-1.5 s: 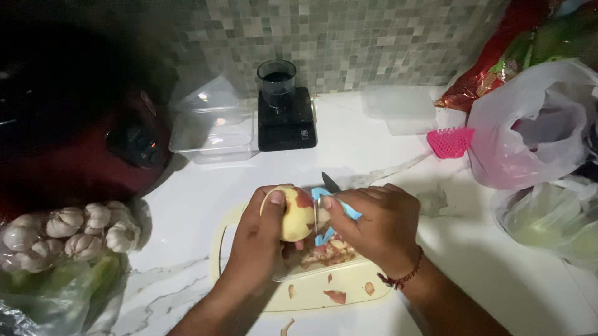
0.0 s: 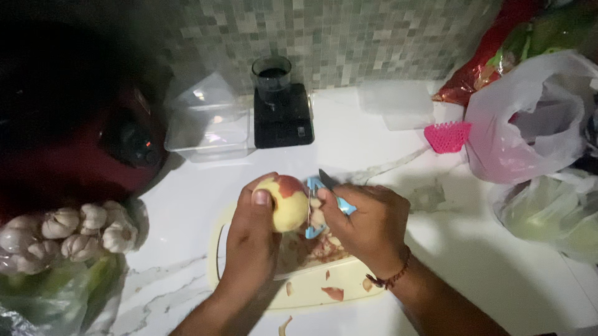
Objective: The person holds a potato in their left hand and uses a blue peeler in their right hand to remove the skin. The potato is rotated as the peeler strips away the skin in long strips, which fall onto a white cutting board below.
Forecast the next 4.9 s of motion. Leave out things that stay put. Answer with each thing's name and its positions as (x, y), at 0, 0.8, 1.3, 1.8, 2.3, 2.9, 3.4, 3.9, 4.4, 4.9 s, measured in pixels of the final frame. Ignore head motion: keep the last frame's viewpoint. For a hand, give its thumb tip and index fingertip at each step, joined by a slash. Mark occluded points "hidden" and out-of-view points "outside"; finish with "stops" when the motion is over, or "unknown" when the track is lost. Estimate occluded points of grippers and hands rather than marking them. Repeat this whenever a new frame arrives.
partly peeled red-skinned potato: (284, 203) (285, 203) (285, 201) (287, 206) (288, 209) (279, 205) (283, 212) (287, 220) (290, 224) (288, 219)
blue vegetable peeler: (327, 200) (329, 198) (329, 196) (330, 199) (328, 201) (320, 200) (323, 204) (323, 208) (323, 212) (330, 196)
left hand: (260, 193)/(278, 179) (264, 195)/(279, 177) (272, 196)/(278, 175) (264, 194)/(285, 180) (266, 184)/(295, 192) (271, 188)/(280, 181) (278, 185)/(292, 191) (287, 185)/(299, 207) (289, 185)/(306, 210) (288, 189)/(299, 208)
right hand: (323, 192)/(335, 208) (327, 189)/(333, 203) (326, 186)/(334, 201) (328, 189)/(334, 195) (325, 190)/(336, 203) (323, 191)/(329, 202) (320, 194)/(331, 200) (311, 200)/(337, 207) (316, 207)/(336, 203) (324, 185)/(351, 201)

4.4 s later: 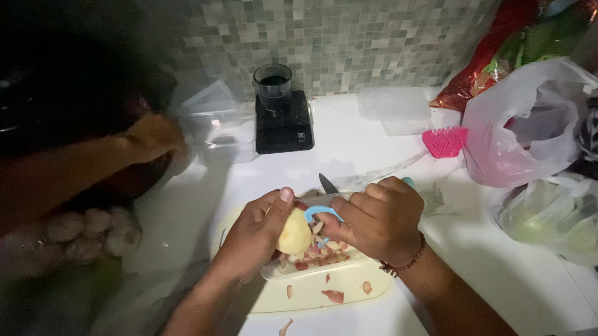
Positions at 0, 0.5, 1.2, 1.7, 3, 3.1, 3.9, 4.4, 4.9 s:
partly peeled red-skinned potato: (292, 229) (289, 224) (276, 202) (281, 205) (281, 210) (281, 210) (283, 211) (287, 214) (293, 220)
blue vegetable peeler: (324, 217) (330, 201) (328, 205) (328, 204) (322, 207) (322, 206) (330, 205) stops
left hand: (290, 191)/(307, 215) (290, 194)/(300, 213) (264, 189)/(271, 178) (273, 196)/(278, 183) (280, 200)/(278, 188) (277, 199)/(278, 191) (274, 201)/(276, 188) (269, 195)/(284, 193) (266, 194)/(291, 199)
right hand: (316, 212)/(337, 208) (324, 190)/(351, 206) (310, 231)/(342, 207) (327, 199)/(350, 216) (318, 194)/(333, 208) (320, 192)/(341, 215) (329, 190)/(349, 216) (330, 188)/(345, 206) (332, 188)/(355, 213)

